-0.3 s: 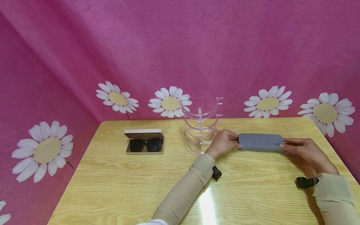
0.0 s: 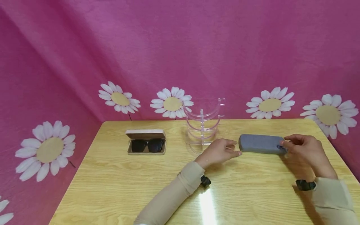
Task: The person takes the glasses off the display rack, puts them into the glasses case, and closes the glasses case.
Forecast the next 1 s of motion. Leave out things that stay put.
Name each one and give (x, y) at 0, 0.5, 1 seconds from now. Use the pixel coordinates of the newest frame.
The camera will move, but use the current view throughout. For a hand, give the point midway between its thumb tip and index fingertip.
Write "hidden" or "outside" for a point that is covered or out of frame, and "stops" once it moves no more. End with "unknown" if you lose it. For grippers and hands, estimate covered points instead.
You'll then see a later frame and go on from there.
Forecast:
left hand: (239, 147) (170, 159) (131, 132)
right hand: (277, 140) (202, 155) (166, 129)

